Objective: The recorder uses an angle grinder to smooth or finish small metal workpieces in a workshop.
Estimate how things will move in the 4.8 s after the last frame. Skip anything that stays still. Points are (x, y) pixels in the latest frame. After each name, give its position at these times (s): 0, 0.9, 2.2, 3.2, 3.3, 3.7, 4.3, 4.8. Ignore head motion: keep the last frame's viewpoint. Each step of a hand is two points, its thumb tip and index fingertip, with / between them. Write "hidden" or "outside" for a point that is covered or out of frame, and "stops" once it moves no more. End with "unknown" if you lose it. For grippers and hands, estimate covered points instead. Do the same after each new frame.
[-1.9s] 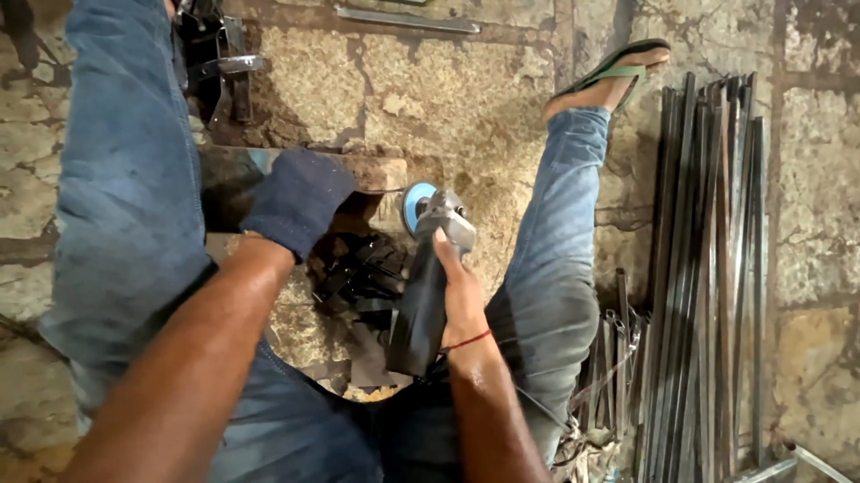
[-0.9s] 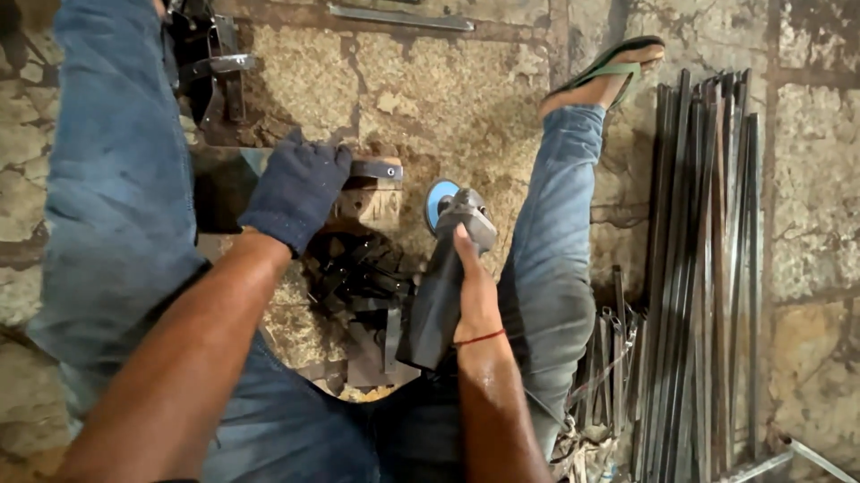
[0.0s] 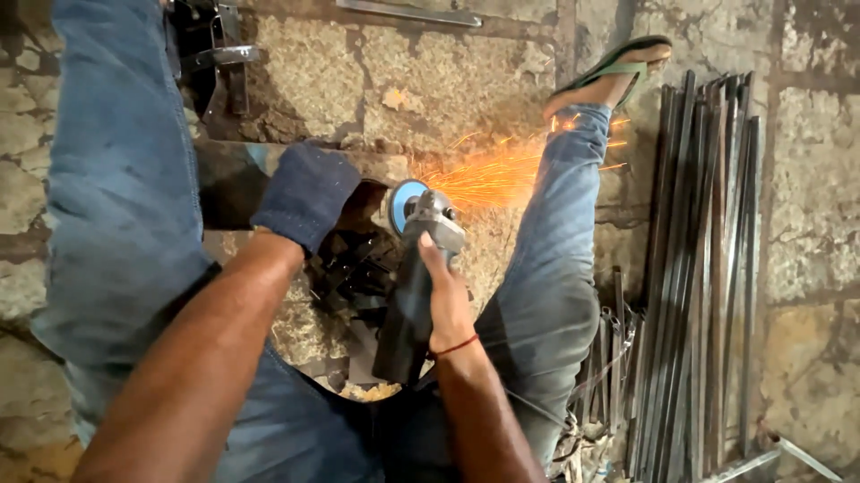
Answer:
angle grinder with blue disc: (415, 278) (425, 271) (430, 267) (433, 266) (432, 264) (434, 267) (431, 266) (423, 265)
curved metal strip bracket: (360, 180) (359, 173) (362, 167) (305, 198) (306, 194) (339, 186) (362, 213) (369, 225)
left hand: (341, 182)/(338, 185) (338, 183)/(340, 186) (341, 177)/(339, 182) (307, 189)/(321, 202) (309, 189)/(308, 198) (313, 205)/(315, 213) (357, 261)/(346, 251) (378, 275)/(362, 273)
right hand: (427, 241)/(409, 255) (448, 226)/(414, 244) (446, 223)/(422, 238) (449, 228)/(433, 239) (447, 228)/(433, 239) (446, 231)/(437, 244) (438, 234)/(429, 248) (422, 238)/(420, 244)

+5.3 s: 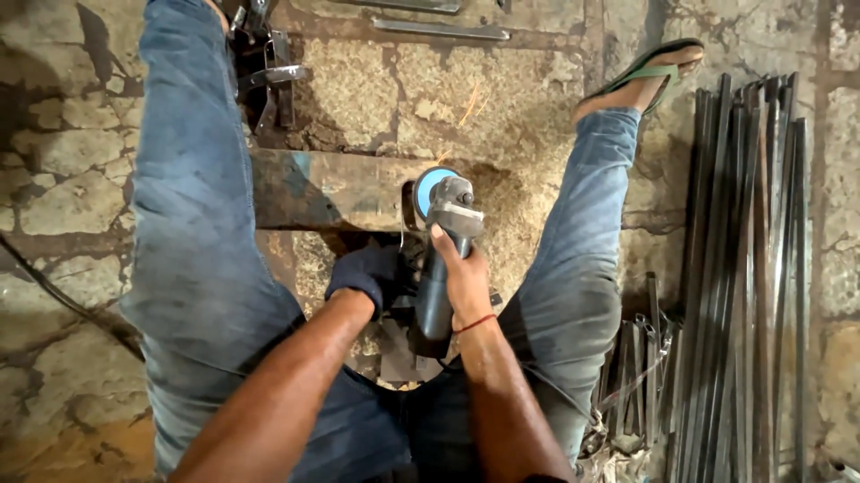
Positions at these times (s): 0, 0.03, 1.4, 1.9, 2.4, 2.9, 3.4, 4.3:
curved metal strip bracket: (404, 228) (405, 228) (400, 225) (394, 219) (376, 204) (379, 200) (372, 200) (369, 203)
left hand: (413, 274)/(400, 264) (412, 272)/(400, 262) (412, 273)/(400, 264) (406, 274)/(398, 264) (381, 219)/(362, 235) (367, 215)/(362, 230) (344, 210)/(343, 213) (343, 213)/(340, 215)

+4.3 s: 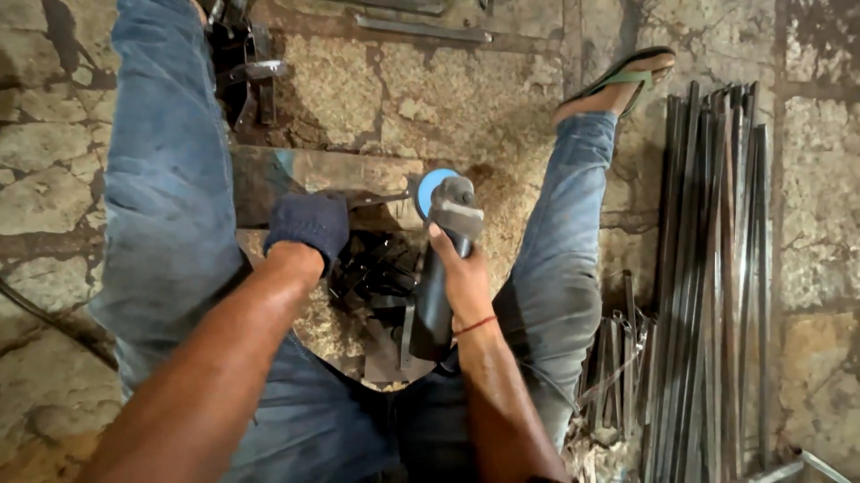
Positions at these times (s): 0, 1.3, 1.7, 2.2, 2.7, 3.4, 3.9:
curved metal strip bracket: (363, 201) (287, 180) (305, 201) (318, 191) (332, 195) (337, 188) (353, 181)
left hand: (337, 211)/(333, 214) (313, 192)/(301, 214) (337, 188)/(349, 217) (353, 183)/(360, 221) (359, 192)/(377, 228) (311, 160)/(292, 166) (325, 160)/(298, 167)
right hand: (435, 230)/(436, 231) (449, 213)/(450, 217) (440, 220)/(441, 227) (443, 224)/(444, 229) (441, 226)/(442, 232) (424, 232)/(433, 233) (426, 232)/(431, 230)

